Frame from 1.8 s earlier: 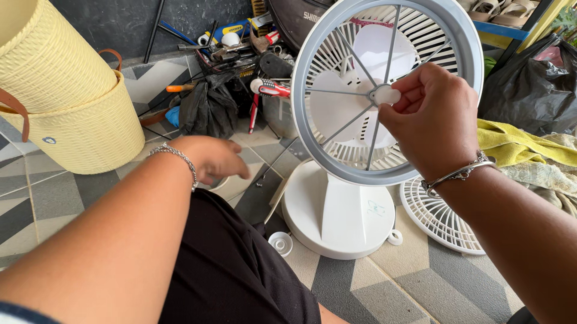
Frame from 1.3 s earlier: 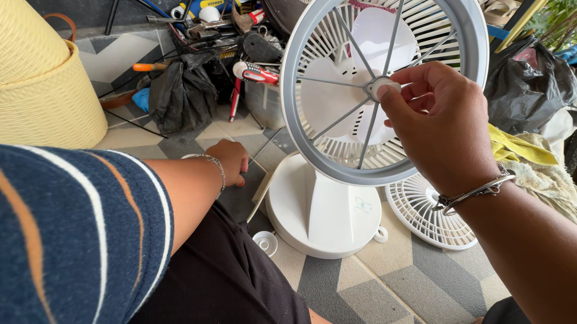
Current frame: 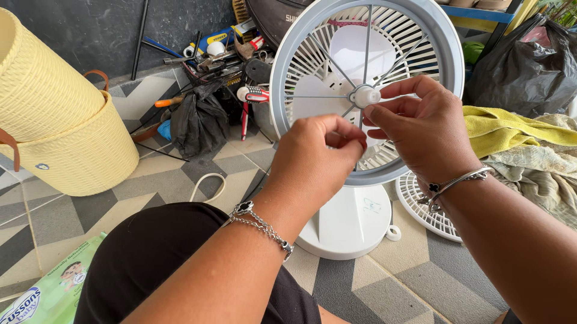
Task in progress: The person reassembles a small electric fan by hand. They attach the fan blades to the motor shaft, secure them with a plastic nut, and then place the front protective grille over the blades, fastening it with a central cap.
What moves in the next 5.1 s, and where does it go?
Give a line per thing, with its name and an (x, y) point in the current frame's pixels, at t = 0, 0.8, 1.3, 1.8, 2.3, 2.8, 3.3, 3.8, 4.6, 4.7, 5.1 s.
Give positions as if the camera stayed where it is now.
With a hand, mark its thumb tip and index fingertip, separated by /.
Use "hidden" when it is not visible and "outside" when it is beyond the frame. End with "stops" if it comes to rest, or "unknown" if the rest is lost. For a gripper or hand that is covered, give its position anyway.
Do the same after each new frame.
white plastic center cap: (366, 96) (362, 95) (362, 94) (356, 92) (358, 94) (353, 87) hidden hidden hidden hidden hidden
American flag pattern screwdriver: (255, 95) (255, 95) (255, 95) (253, 93) (218, 49) (419, 85) (484, 177) (424, 270) (447, 304) stops
metal screwdriver shaft bit: hidden hidden hidden hidden hidden (482, 34) (528, 117) (464, 241) (475, 263) stops
small metal screw: hidden hidden (371, 256) (371, 256) (371, 256) (371, 256) (371, 256) (371, 256) (368, 252) (370, 229) (379, 95)
left hand: (363, 149)/(359, 148) (367, 255)/(371, 257) (257, 181)/(260, 178) (260, 100)/(241, 99) (244, 50)/(235, 66) (412, 111)/(388, 89) (375, 85)/(365, 68) (380, 83)/(365, 88) (376, 84)/(349, 88) (376, 84)/(347, 88) (375, 87)/(344, 91)
right hand: (368, 107)/(381, 96) (371, 97)/(374, 95) (374, 97)/(376, 96) (371, 97)/(372, 93) (376, 90)/(375, 91) (456, 56)/(402, 72) (511, 145)/(472, 150) (432, 245)/(451, 252) (372, 254)/(372, 250) (373, 240)/(377, 239) (394, 104)/(390, 105)

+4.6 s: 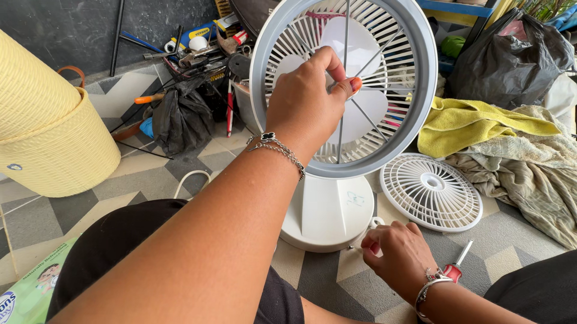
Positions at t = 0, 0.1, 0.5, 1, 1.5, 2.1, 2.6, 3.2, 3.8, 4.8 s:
American flag pattern screwdriver: (452, 273) (452, 273) (452, 273) (452, 273) (452, 273) (452, 273) (452, 273) (452, 273) (436, 295) (433, 195)
metal screwdriver shaft bit: (464, 253) (464, 253) (464, 253) (464, 253) (464, 253) (464, 253) (464, 253) (464, 253) hidden (369, 110)
small metal screw: (360, 249) (360, 227) (364, 92) (356, 95) (352, 96) (353, 95) (353, 97) (354, 92) hidden hidden
left hand: (363, 81)/(335, 86) (362, 81)/(334, 86) (362, 84)/(331, 89) (362, 86)/(326, 90) (358, 84)/(324, 89) (359, 87)/(322, 92) (360, 88)/(322, 91) (360, 89)/(322, 94) (359, 93)/(321, 97) (361, 95)/(320, 95)
right hand: (364, 251)/(364, 247) (365, 237)/(368, 236) (381, 101)/(378, 102) (362, 92)/(368, 91) (359, 89)/(369, 88) (363, 94)/(371, 90) (360, 95)/(371, 91) (367, 89)/(375, 88) (430, 262)/(456, 241) (382, 122)/(387, 137)

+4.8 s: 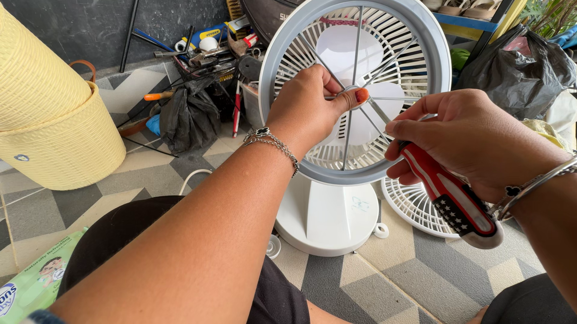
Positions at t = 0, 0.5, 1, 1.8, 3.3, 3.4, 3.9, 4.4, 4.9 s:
white plastic center cap: (352, 93) (352, 93) (352, 95) (349, 91) hidden (354, 269) stops
American flag pattern screwdriver: (446, 192) (443, 194) (443, 205) (431, 174) (445, 189) (454, 165) (413, 203) (376, 198) (374, 205)
metal screwdriver shaft bit: (380, 112) (378, 111) (376, 113) (390, 93) (468, 146) (474, 139) (435, 157) (431, 183) (423, 199)
left hand: (373, 97)/(331, 96) (372, 97)/(330, 97) (371, 100)/(330, 100) (370, 94)/(331, 95) (453, 203)/(419, 197) (455, 178)/(422, 192) (458, 174)/(433, 204) (384, 217)/(375, 203) (388, 231)/(380, 215)
right hand: (393, 124)/(397, 139) (393, 122)/(396, 138) (383, 130)/(393, 139) (408, 100)/(393, 110) (457, 157)/(440, 162) (460, 143)/(444, 149) (445, 160)/(434, 160) (452, 183)/(449, 185) (438, 204)/(436, 199)

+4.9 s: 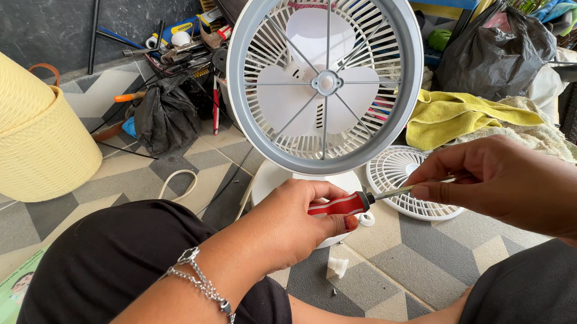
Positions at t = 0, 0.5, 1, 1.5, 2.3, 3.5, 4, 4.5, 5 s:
white plastic center cap: (337, 267) (337, 267) (337, 267) (347, 211) (366, 102) (327, 83) (321, 84) (327, 85) (321, 87)
American flag pattern screwdriver: (341, 205) (374, 218) (339, 210) (380, 237) (412, 263) (389, 284) (389, 294) stops
metal screwdriver shaft bit: (401, 191) (404, 204) (373, 193) (418, 214) (425, 214) (419, 236) (421, 250) stops
small metal screw: (334, 292) (334, 292) (334, 292) (334, 292) (334, 292) (334, 292) (334, 293) (352, 122) (333, 95)
left hand: (363, 229)/(357, 211) (382, 221)/(375, 239) (353, 209)/(351, 232) (384, 230)/(357, 225) (368, 114)/(353, 105) (343, 91)/(301, 62) (339, 92)/(299, 74) (347, 99)/(307, 88) (339, 100)/(303, 82)
right hand: (417, 195)/(416, 189) (408, 207)/(409, 205) (377, 197)/(387, 197) (400, 209)/(384, 226) (412, 219)/(406, 228) (392, 244)/(414, 245) (336, 302)/(336, 291) (360, 136)/(362, 134) (336, 94)/(345, 97)

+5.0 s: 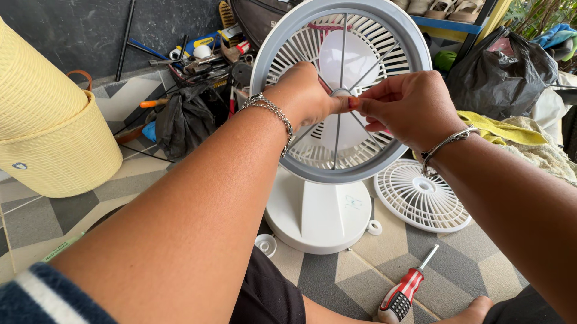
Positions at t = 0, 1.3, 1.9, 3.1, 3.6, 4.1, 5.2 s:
American flag pattern screwdriver: (402, 294) (402, 294) (402, 294) (448, 199) (420, 180) (419, 180) (445, 167)
metal screwdriver shaft bit: (429, 257) (429, 257) (429, 257) (377, 111) (354, 107) (353, 108) (361, 115)
left hand: (357, 110)/(322, 92) (354, 99)/(327, 103) (348, 92)/(329, 101) (344, 97)/(320, 91) (343, 98)/(319, 91) (344, 97)/(320, 91) (343, 99)/(343, 95)
right hand: (355, 104)/(362, 107) (352, 100)/(354, 94) (442, 135)/(440, 127) (394, 117)/(389, 140) (368, 112)/(369, 127) (367, 112)/(367, 127) (380, 112)/(373, 139)

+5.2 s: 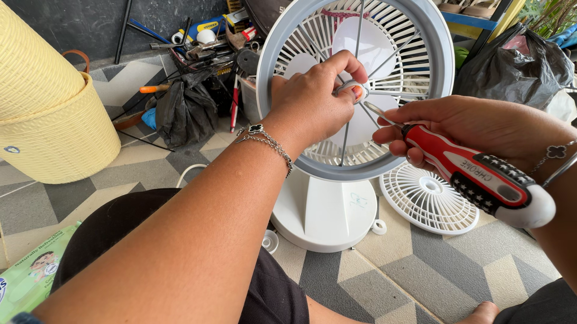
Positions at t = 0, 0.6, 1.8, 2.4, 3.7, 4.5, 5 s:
American flag pattern screwdriver: (469, 171) (465, 167) (459, 173) (475, 154) (472, 150) (450, 192) (450, 188)
metal screwdriver shaft bit: (379, 112) (381, 106) (383, 109) (380, 99) (369, 94) (381, 110) (384, 115)
left hand: (359, 95)/(360, 90) (362, 95)/(359, 88) (365, 95)/(368, 87) (367, 96)/(368, 88) (360, 96)/(363, 84) (363, 94)/(355, 84) (362, 96)/(344, 77)
right hand: (396, 110)/(386, 137) (394, 104)/(385, 129) (400, 109)/(386, 122) (393, 100)/(396, 107) (382, 92)/(373, 105) (383, 103)/(385, 114) (377, 102)/(379, 114)

